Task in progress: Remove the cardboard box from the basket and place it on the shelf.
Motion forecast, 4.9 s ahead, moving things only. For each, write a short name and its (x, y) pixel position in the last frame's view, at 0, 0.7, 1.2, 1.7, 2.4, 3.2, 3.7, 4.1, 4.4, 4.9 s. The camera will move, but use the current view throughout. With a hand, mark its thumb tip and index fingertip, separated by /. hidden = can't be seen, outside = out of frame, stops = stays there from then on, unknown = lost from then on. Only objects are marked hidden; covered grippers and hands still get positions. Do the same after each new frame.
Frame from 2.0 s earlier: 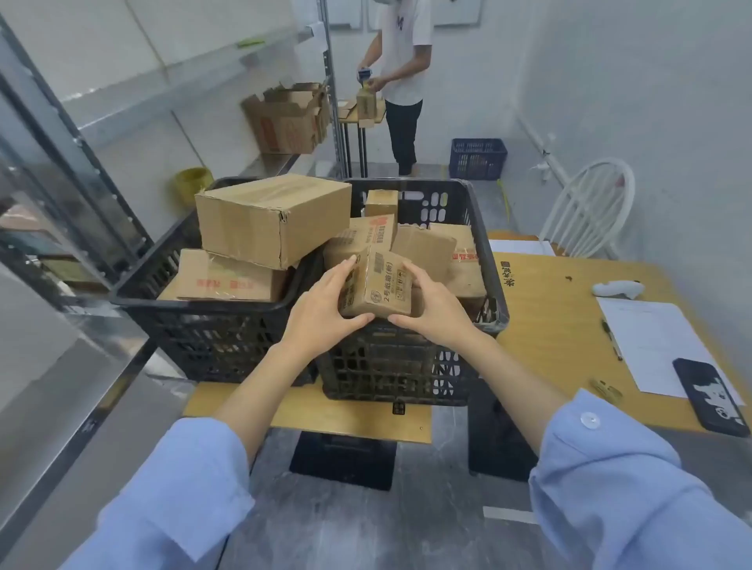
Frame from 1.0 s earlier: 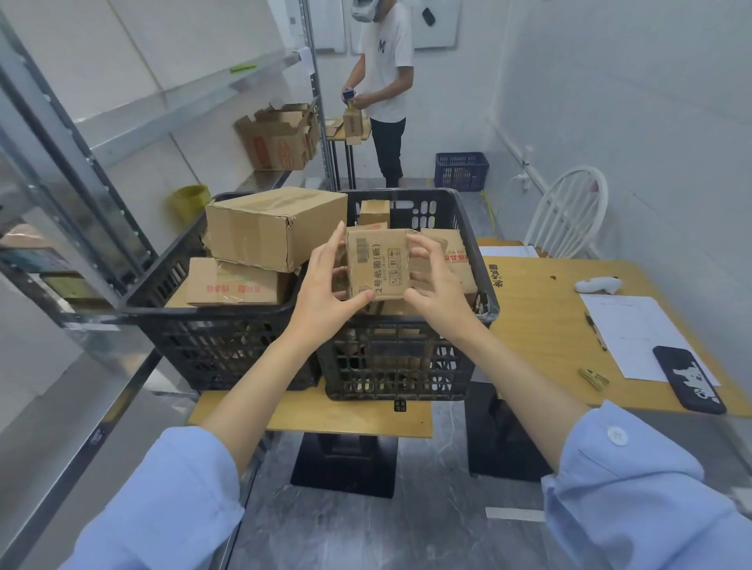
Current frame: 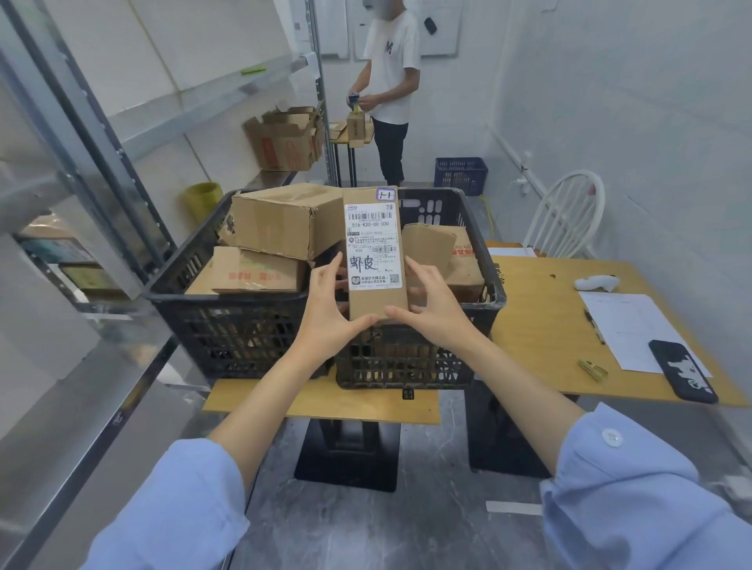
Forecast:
small narrow cardboard box with handwritten label: (375, 254) (257, 255) outside hidden hidden hidden hidden hidden hidden hidden
left hand: (380, 313)/(343, 254) (275, 318)/(223, 263) outside unknown
right hand: (385, 307)/(405, 255) (277, 312)/(290, 235) outside unknown

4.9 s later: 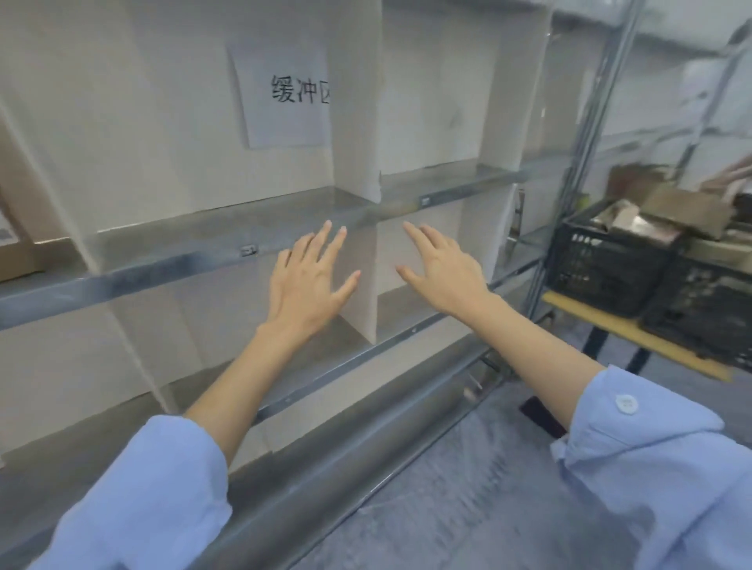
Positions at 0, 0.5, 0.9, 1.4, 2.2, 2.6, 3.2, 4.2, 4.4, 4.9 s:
long narrow taped cardboard box marked 2-1: hidden outside outside outside outside outside outside outside (704, 239) (592, 225)
left hand: (358, 271)/(342, 230) (597, 264)/(584, 230) (683, 249)/(678, 221) (741, 238)/(741, 216) outside outside outside outside/(740, 231) (716, 243)/(691, 231) (605, 241)/(590, 228)
right hand: (400, 261)/(410, 218) (663, 275)/(679, 245) (743, 266)/outside outside outside outside outside outside (713, 268)/(724, 230) (608, 265)/(609, 232)

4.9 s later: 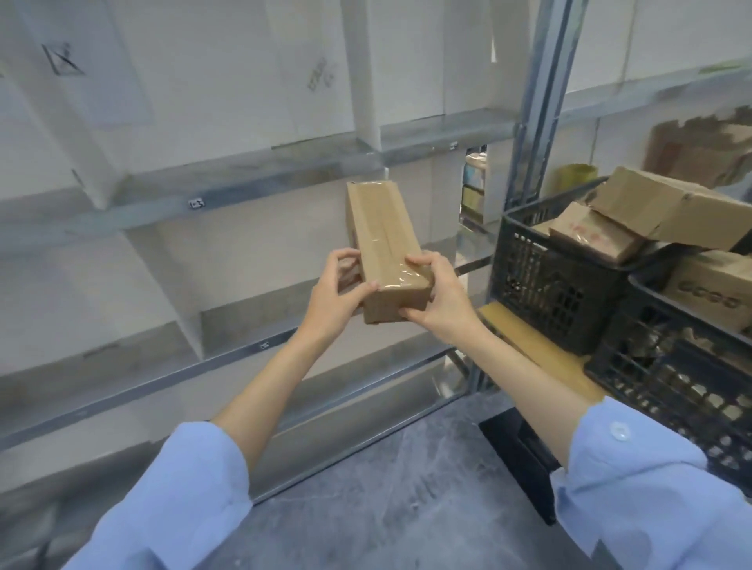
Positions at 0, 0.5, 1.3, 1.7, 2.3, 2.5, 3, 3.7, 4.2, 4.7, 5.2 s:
long narrow taped cardboard box marked 2-1: (388, 249) (304, 242) (250, 252) (221, 261) (210, 245) (204, 239) (179, 226) (178, 219) (160, 236) (161, 246) (183, 258)
left hand: (378, 280)/(363, 258) (305, 303)/(277, 253) (244, 282)/(223, 244) (210, 281)/(202, 250) (214, 304)/(172, 247) (218, 296)/(183, 250) (215, 295)/(179, 267) (220, 305)/(149, 248) (208, 305)/(117, 247) (184, 292)/(38, 230) (151, 293)/(65, 261)
right hand: (396, 312)/(410, 260) (314, 301)/(343, 238) (261, 296)/(286, 240) (231, 282)/(258, 240) (238, 306)/(252, 228) (225, 312)/(243, 227) (228, 269)/(217, 238) (238, 287)/(245, 226) (241, 288)/(236, 238) (255, 289)/(253, 256) (272, 273)/(277, 226)

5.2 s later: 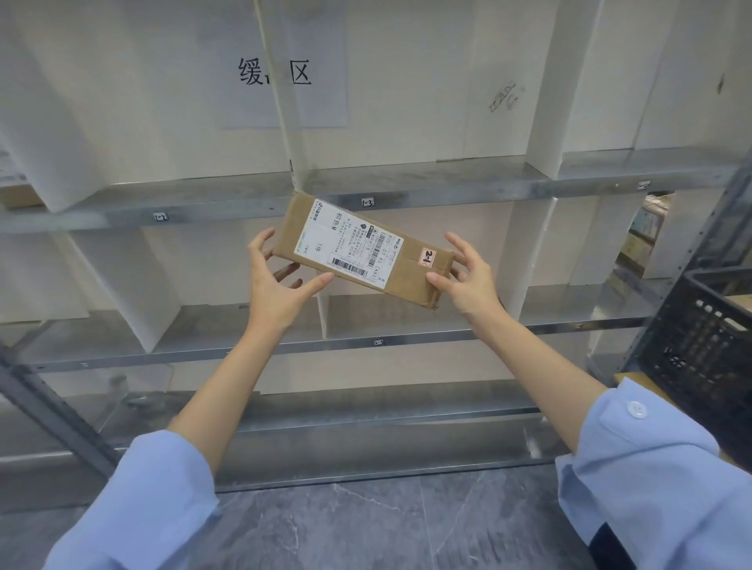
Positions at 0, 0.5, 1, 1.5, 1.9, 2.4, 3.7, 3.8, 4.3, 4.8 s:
long narrow taped cardboard box marked 2-1: (362, 250) (355, 248) (334, 263) (222, 288) (7, 314) outside (71, 287) (80, 289) (75, 287) (18, 281)
left hand: (331, 275)/(280, 233) (316, 283)/(276, 266) (314, 324)/(269, 298) (222, 364)/(170, 340) (24, 395)/outside outside (3, 344)/(5, 323) (12, 343)/(13, 323) (15, 340)/(22, 319) (39, 333)/(62, 304)
right hand: (429, 281)/(444, 238) (420, 250)/(436, 223) (385, 232)/(387, 191) (253, 239)/(281, 212) (21, 310)/(84, 241) outside (100, 310)/(119, 280) (106, 312)/(129, 285) (103, 319)/(124, 302) (82, 336)/(125, 311)

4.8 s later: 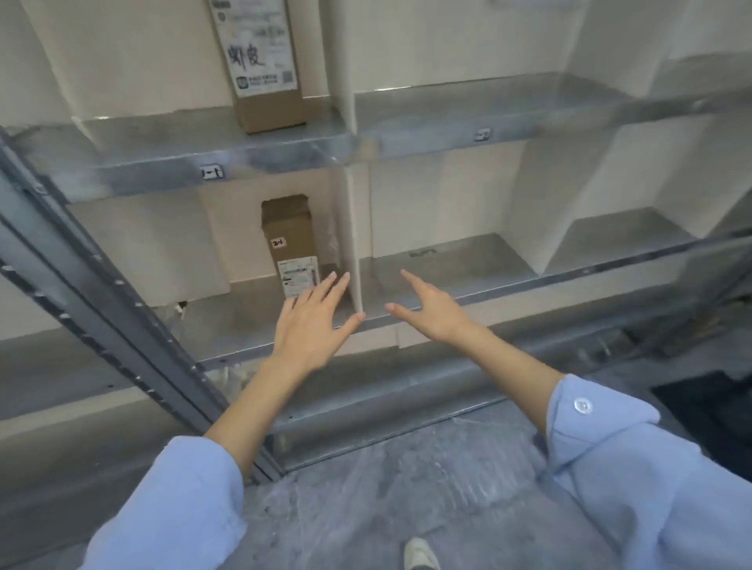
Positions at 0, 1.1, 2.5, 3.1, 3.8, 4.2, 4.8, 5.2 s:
left hand: (365, 309)/(348, 269) outside outside outside outside outside outside outside
right hand: (386, 305)/(404, 269) outside outside outside outside outside outside outside

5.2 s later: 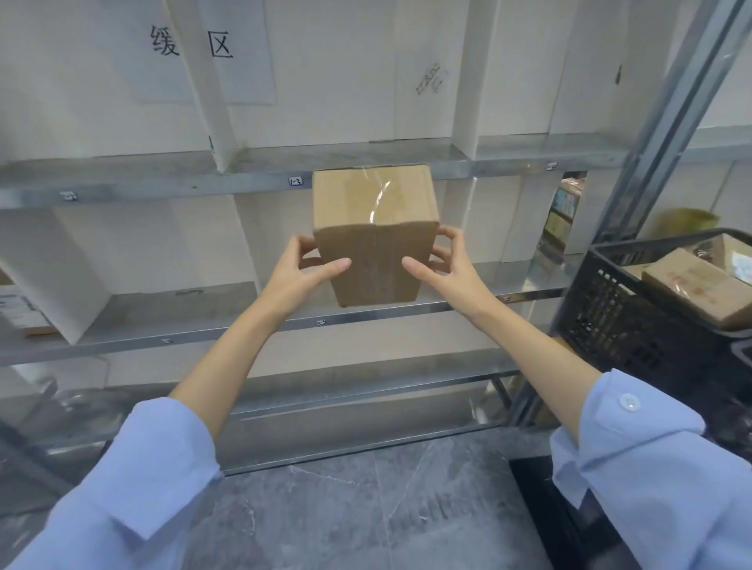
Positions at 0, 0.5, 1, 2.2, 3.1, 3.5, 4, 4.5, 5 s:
large wide cardboard box labeled 7786: (376, 235) (335, 248) (244, 249) outside outside outside outside outside outside
left hand: (350, 261)/(328, 249) (305, 284)/(279, 231) (228, 307)/(191, 252) outside outside outside outside outside outside
right hand: (405, 259)/(429, 230) (363, 280)/(386, 225) (279, 315)/(299, 228) (40, 391)/(62, 291) outside outside outside outside outside

